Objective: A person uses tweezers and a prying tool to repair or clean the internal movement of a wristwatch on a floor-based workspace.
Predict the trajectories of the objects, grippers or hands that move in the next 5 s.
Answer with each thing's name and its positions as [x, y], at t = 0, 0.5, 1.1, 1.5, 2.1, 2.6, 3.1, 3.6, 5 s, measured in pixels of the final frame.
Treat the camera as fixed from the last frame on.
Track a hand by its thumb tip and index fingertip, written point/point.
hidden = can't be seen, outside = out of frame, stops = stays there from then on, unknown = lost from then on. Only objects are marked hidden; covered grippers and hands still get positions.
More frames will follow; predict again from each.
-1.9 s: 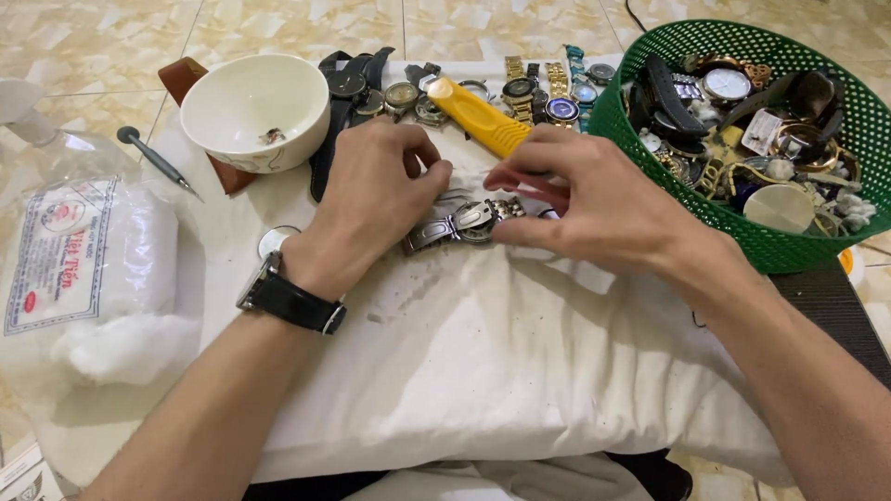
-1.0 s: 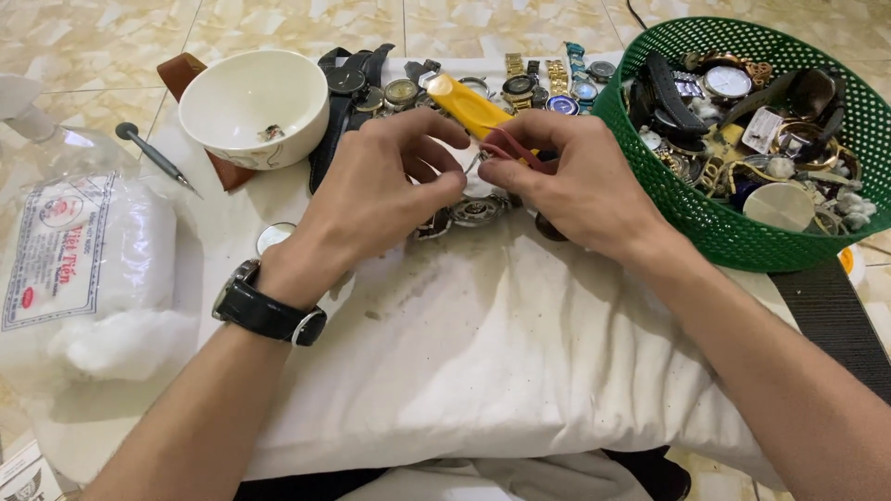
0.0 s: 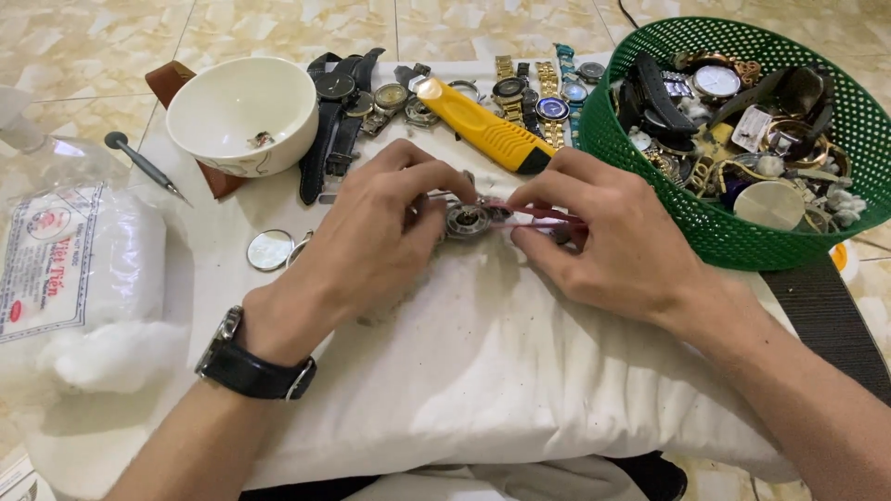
pink tweezers: [540, 218] [539, 222] [532, 225] [526, 226] [520, 230] [534, 221] [529, 231] [529, 224] [524, 234]
left hand: [437, 209]/[468, 208] [470, 241]/[474, 177] [469, 238]/[482, 176] stops

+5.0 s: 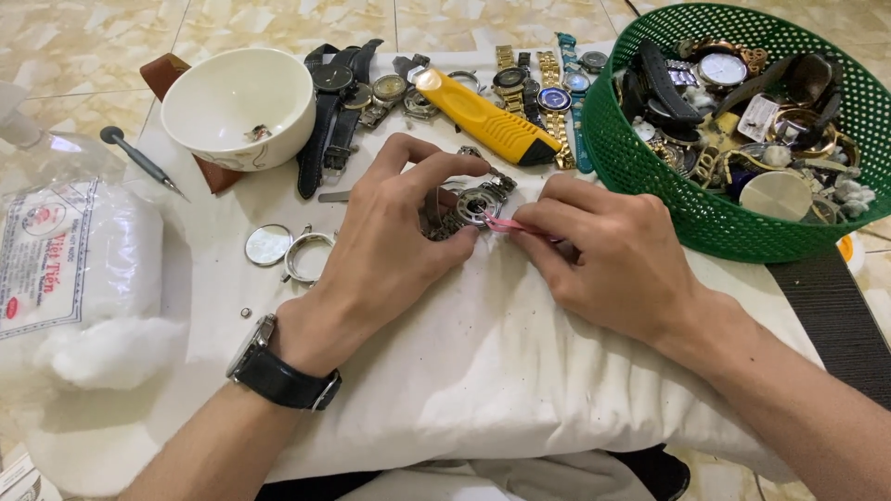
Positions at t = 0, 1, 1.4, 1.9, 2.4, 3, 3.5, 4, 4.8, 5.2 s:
pink tweezers: [526, 228] [524, 193] [512, 193] [509, 189] [506, 188] [508, 187] [512, 189] [510, 189] stops
left hand: [469, 234]/[485, 169] [475, 232]/[487, 169] [485, 228]/[486, 164] stops
right hand: [519, 231]/[516, 225] [534, 196]/[526, 223] [518, 193]/[524, 210] [521, 187]/[523, 205] [521, 188]/[521, 199] [524, 189]/[524, 199] [521, 194]/[523, 222] [521, 195]/[523, 217] [511, 193]/[527, 216] [518, 195]/[523, 212]

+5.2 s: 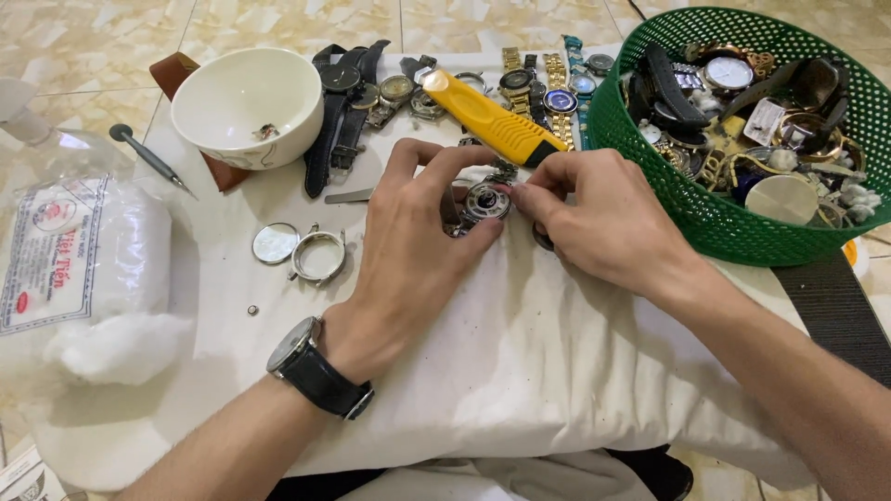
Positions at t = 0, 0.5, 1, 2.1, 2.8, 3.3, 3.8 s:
pink tweezers: [508, 189] [509, 188] [507, 187] [518, 182] [515, 187] [510, 170] [540, 143]
steel tweezers: [349, 196] [349, 196] [349, 196] [349, 196] [349, 196] [393, 193] [425, 191]
left hand: [493, 228]/[491, 155] [492, 227]/[493, 150] [491, 227]/[492, 148] [492, 223]/[485, 146] [494, 204]/[469, 139] [485, 184]/[475, 151] [413, 216]/[420, 171]
right hand: [523, 195]/[528, 212] [524, 192]/[529, 208] [520, 193]/[523, 208] [529, 187]/[538, 201] [527, 191]/[533, 193] [524, 181]/[528, 186] [527, 185]/[514, 183]

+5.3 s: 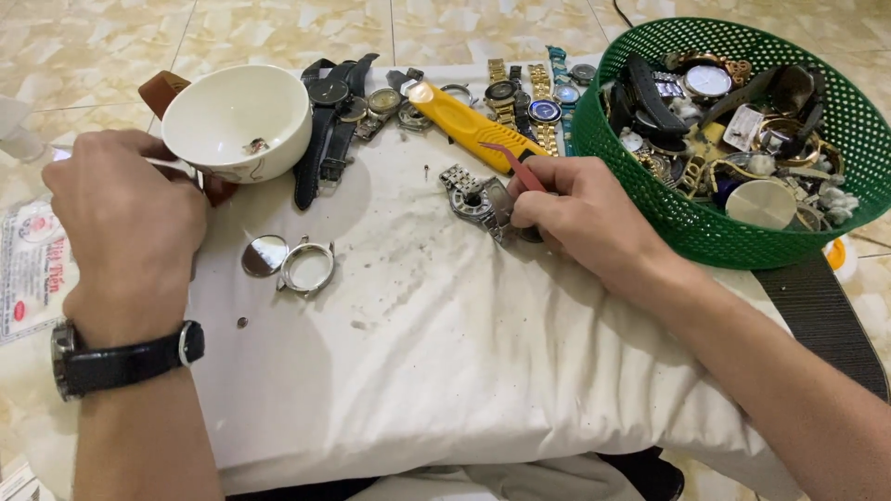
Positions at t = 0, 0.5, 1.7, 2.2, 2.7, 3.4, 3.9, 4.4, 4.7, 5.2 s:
pink tweezers: [521, 170] [547, 161] [525, 179] [520, 175] [508, 177] [506, 184] [507, 178] [506, 171] [504, 178] [503, 183]
steel tweezers: [174, 166] [202, 225] stops
left hand: [167, 189]/[171, 162] [457, 196]/[471, 104] [422, 161]/[426, 134] [454, 203]/[426, 167] [491, 235]/[446, 184] [481, 219]/[442, 175] [485, 223]/[442, 186] [482, 225]/[459, 192] [482, 226]/[452, 190] [483, 224]/[451, 194]
right hand: [520, 212]/[506, 219] [519, 191]/[513, 185] [534, 195]/[525, 220] [531, 189]/[525, 198] [523, 186]/[515, 173] [520, 186]/[518, 183] [521, 184]/[519, 177] [521, 182]/[512, 172] [518, 183]/[508, 175] [517, 190]/[504, 183]

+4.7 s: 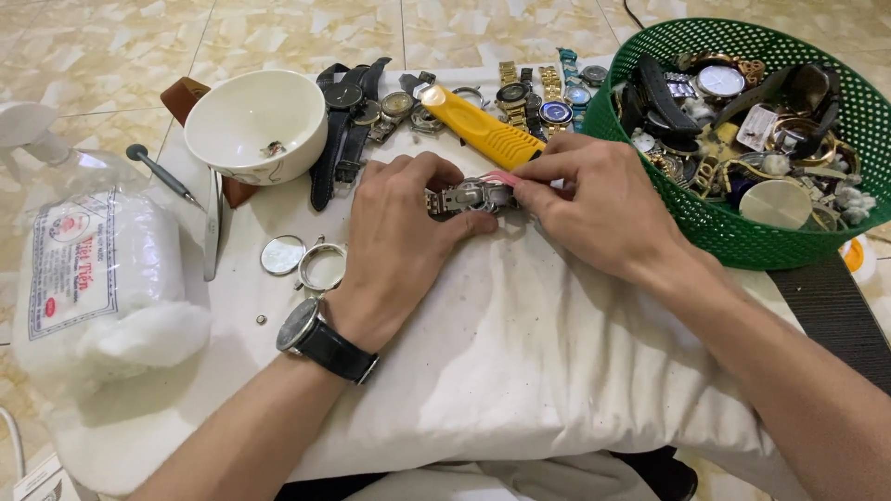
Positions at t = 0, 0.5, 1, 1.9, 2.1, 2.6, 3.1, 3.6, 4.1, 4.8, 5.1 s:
silver metal-band wristwatch: [475, 196] [476, 200] [474, 199] [474, 198] [471, 199] [471, 193] [472, 194] [478, 188] [464, 180] [460, 182] [453, 180]
pink tweezers: [507, 180] [506, 184] [513, 189] [502, 172] [506, 162] [520, 163] [515, 159] [517, 156] [517, 175] [510, 182] [505, 184]
left hand: [485, 227]/[455, 192] [486, 225]/[454, 195] [486, 228]/[454, 195] [489, 224]/[457, 191] [491, 224]/[460, 186] [477, 221]/[455, 188] [486, 190]/[439, 202] [476, 155]/[471, 151] [445, 130]/[460, 124] [438, 168]/[442, 106] [435, 175]/[414, 126]
right hand: [521, 185]/[511, 177] [519, 192]/[507, 185] [514, 195]/[501, 184] [514, 184]/[498, 175] [509, 179]/[499, 162] [505, 190]/[496, 160] [507, 185]/[502, 161] [523, 175]/[506, 169] [533, 191]/[515, 193] [519, 194]/[507, 197] [522, 203]/[504, 197]

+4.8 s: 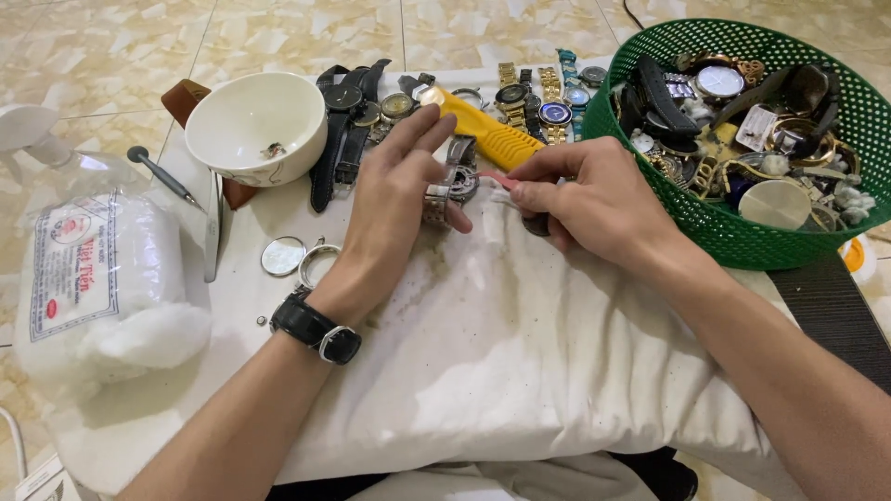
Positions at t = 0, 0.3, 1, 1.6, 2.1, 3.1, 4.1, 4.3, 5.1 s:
left hand: [436, 169]/[440, 107] [434, 176]/[412, 127] [430, 193]/[442, 111] [426, 185]/[442, 109] [426, 184]/[445, 111] [415, 187]/[447, 117] stops
right hand: [518, 195]/[506, 198] [520, 203]/[502, 197] [514, 191]/[497, 181] [510, 190]/[488, 186] [511, 185]/[486, 181] [510, 200]/[500, 183] [500, 199]/[491, 182] stops

